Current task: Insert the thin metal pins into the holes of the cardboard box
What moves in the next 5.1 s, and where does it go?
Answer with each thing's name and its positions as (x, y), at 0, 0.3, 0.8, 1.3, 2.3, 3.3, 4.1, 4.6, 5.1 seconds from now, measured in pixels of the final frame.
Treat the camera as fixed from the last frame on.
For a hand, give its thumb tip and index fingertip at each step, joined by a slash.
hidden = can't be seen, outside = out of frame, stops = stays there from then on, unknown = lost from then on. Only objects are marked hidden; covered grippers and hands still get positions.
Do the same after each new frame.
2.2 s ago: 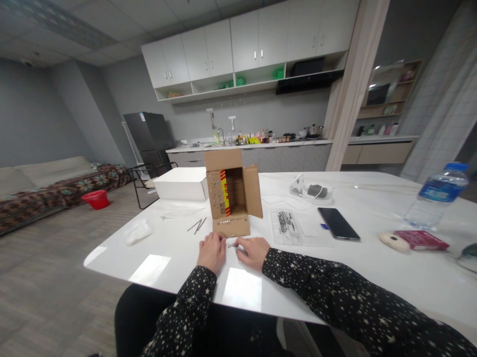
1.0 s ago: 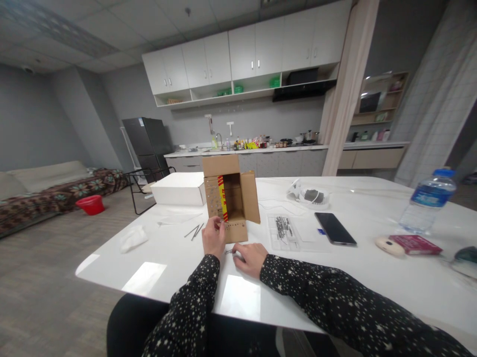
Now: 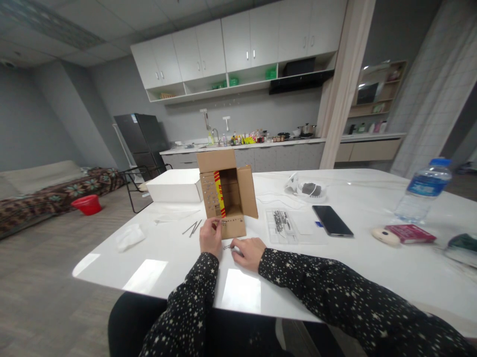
left hand: (220, 222)/(219, 222) (221, 223)/(221, 223) (222, 224)/(223, 222) (224, 224)/(225, 222) (226, 226)/(227, 223) (226, 227)/(226, 223) (221, 232)/(223, 231) (223, 244)/(225, 244) (227, 246)/(225, 247)

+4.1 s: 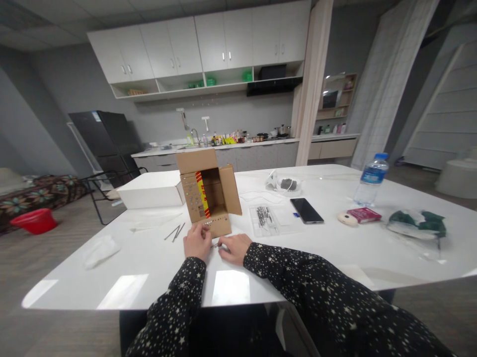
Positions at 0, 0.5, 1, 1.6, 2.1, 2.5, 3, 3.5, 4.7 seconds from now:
thin metal pin: hidden hidden (215, 245) (215, 240) (208, 225) (207, 218) stops
left hand: (207, 233)/(208, 231) (209, 244)/(211, 243) (213, 246)/(211, 246) (210, 244)/(210, 243) (203, 229)/(203, 227) (206, 220)/(207, 217) stops

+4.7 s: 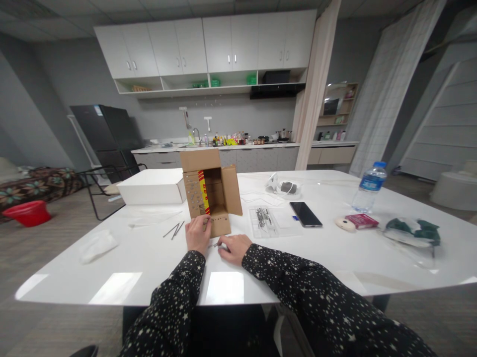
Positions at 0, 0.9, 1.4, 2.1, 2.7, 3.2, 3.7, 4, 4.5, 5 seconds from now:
left hand: (210, 221)/(210, 219) (211, 223)/(212, 221) (212, 224)/(213, 220) (212, 226)/(213, 221) (212, 235)/(213, 235) (213, 241)/(213, 241) stops

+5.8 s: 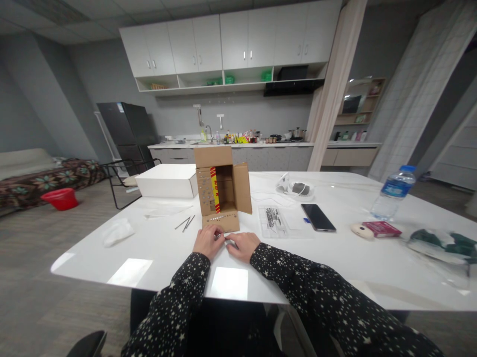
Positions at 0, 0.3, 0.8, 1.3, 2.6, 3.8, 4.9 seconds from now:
thin metal pin: (225, 237) (223, 234) (219, 224) (224, 212) (220, 213) (222, 216) hidden
left hand: (222, 235)/(222, 235) (221, 231)/(221, 232) (219, 226)/(221, 222) (221, 217)/(224, 211) (220, 215)/(220, 213) (223, 217)/(223, 215) (224, 219)/(225, 217)

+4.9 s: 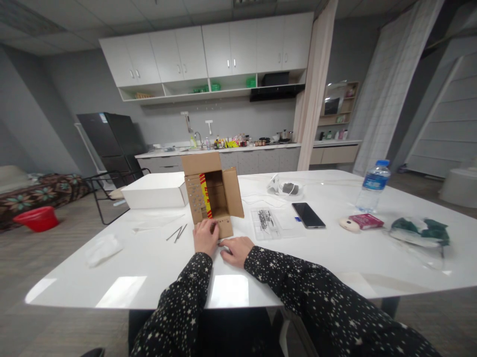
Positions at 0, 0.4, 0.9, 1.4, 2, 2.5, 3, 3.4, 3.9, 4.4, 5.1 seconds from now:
thin metal pin: hidden hidden hidden hidden hidden hidden hidden hidden (219, 244) (218, 243) (210, 234)
left hand: (216, 226)/(217, 224) (216, 226)/(217, 222) (217, 226)/(217, 222) (217, 227)/(218, 223) (217, 227)/(218, 224) (219, 231)/(219, 231) (220, 236)/(220, 237) (219, 239)/(219, 240) (216, 244)/(218, 245) (215, 244)/(216, 245) (208, 235)/(209, 235)

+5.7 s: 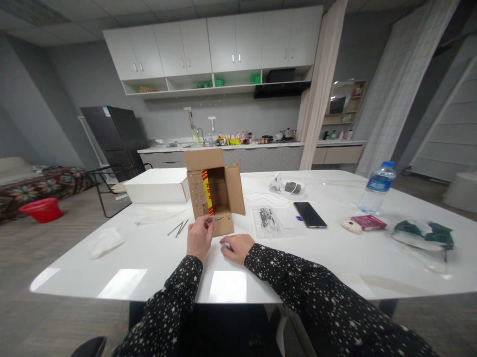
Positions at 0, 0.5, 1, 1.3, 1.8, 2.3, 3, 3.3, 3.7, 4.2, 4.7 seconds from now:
thin metal pin: (212, 220) (215, 218) (216, 219) (217, 219) (219, 217) (221, 214) (223, 217) hidden hidden hidden hidden
left hand: (212, 223)/(212, 220) (214, 221)/(213, 218) (214, 221)/(213, 219) (216, 219)/(214, 218) (220, 217)/(218, 219) (222, 215)/(219, 217) (222, 218)/(221, 219) (222, 219)/(222, 220) (222, 220)/(222, 219) stops

